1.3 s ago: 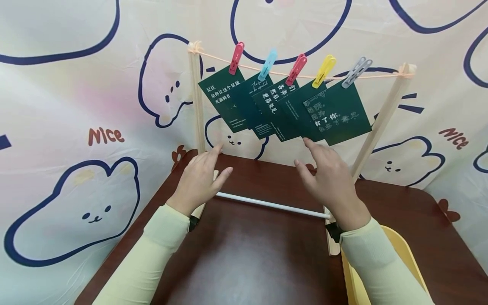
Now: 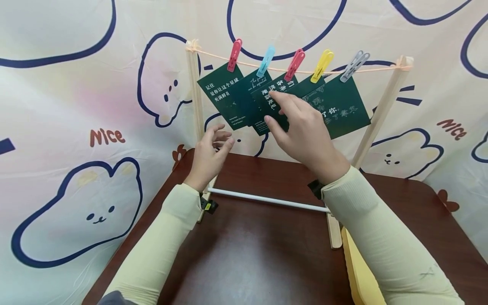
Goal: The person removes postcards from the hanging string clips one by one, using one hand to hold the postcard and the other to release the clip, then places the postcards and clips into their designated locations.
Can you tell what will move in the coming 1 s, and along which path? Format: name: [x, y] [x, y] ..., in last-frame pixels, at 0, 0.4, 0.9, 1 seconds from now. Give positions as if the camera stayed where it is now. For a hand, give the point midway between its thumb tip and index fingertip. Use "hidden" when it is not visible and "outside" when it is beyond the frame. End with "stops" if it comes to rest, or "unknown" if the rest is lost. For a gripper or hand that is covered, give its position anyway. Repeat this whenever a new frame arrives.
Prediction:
left hand: [226, 131] [225, 125] [224, 122] [224, 121]
right hand: [262, 106] [244, 82] [232, 56] [231, 50]

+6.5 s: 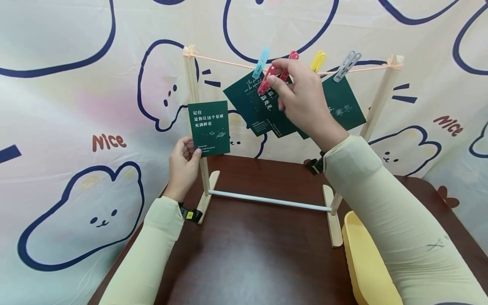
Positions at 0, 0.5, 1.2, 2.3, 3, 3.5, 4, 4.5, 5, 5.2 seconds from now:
green postcard with small white text: [209, 129] [209, 140] [204, 155] [209, 170] [211, 187] [214, 195] [219, 203] [219, 211] [220, 218] [220, 219]
red clothespin: [268, 80] [283, 90] [302, 107] [325, 132] [339, 156] [350, 167] [361, 174] [366, 183] [370, 192] [370, 195]
left hand: [194, 143] [190, 151] [182, 165] [188, 175] [192, 189] [196, 198] [201, 205] [201, 211] [203, 218] [202, 218]
right hand: [264, 70] [280, 82] [299, 100] [320, 128] [334, 152] [346, 164] [357, 171] [363, 180] [368, 188] [368, 191]

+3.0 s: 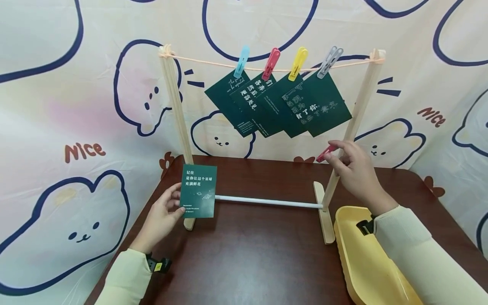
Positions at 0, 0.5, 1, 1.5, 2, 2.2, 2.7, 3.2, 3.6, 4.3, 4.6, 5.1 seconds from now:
green postcard with small white text: [198, 191] [202, 200] [208, 207] [208, 216] [210, 222] [210, 224] [212, 225] [213, 226] stops
red clothespin: [326, 153] [338, 164] [350, 171] [355, 180] [360, 188] [359, 191] [357, 203] [349, 215] [350, 221] [349, 224] stops
left hand: [179, 195] [183, 203] [189, 210] [190, 217] [191, 223] [191, 224] [193, 226] [194, 227] [196, 226] stops
right hand: [321, 149] [334, 161] [345, 168] [351, 176] [356, 184] [356, 187] [354, 204] [349, 216] [348, 221] [351, 228] stops

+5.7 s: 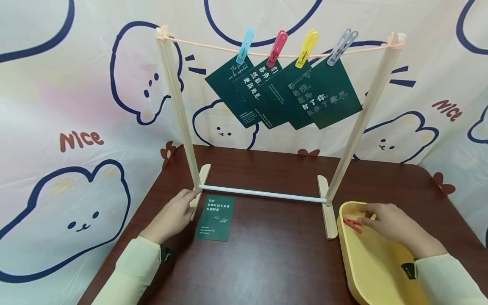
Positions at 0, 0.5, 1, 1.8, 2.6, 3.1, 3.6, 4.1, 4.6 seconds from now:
left hand: [193, 200] [201, 192] [207, 186] [213, 172] [226, 150] [224, 138] [235, 131] [236, 125] [237, 122]
right hand: [353, 217] [346, 205] [338, 184] [318, 147] [295, 116] [277, 100] [266, 79] [248, 62] [247, 50]

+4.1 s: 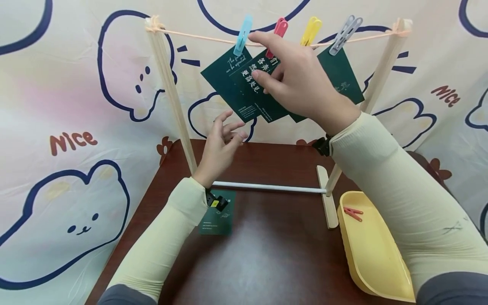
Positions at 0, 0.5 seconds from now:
right hand: [247, 55] [245, 40]

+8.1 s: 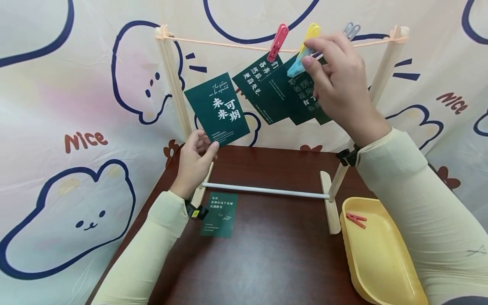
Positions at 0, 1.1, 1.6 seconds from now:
green postcard with large characters 未来可期: [217, 110] [209, 119] [208, 126]
light blue clothespin: [300, 64] [326, 81] [338, 89]
left hand: [211, 138] [202, 145] [199, 150]
right hand: [299, 50] [327, 68] [339, 77]

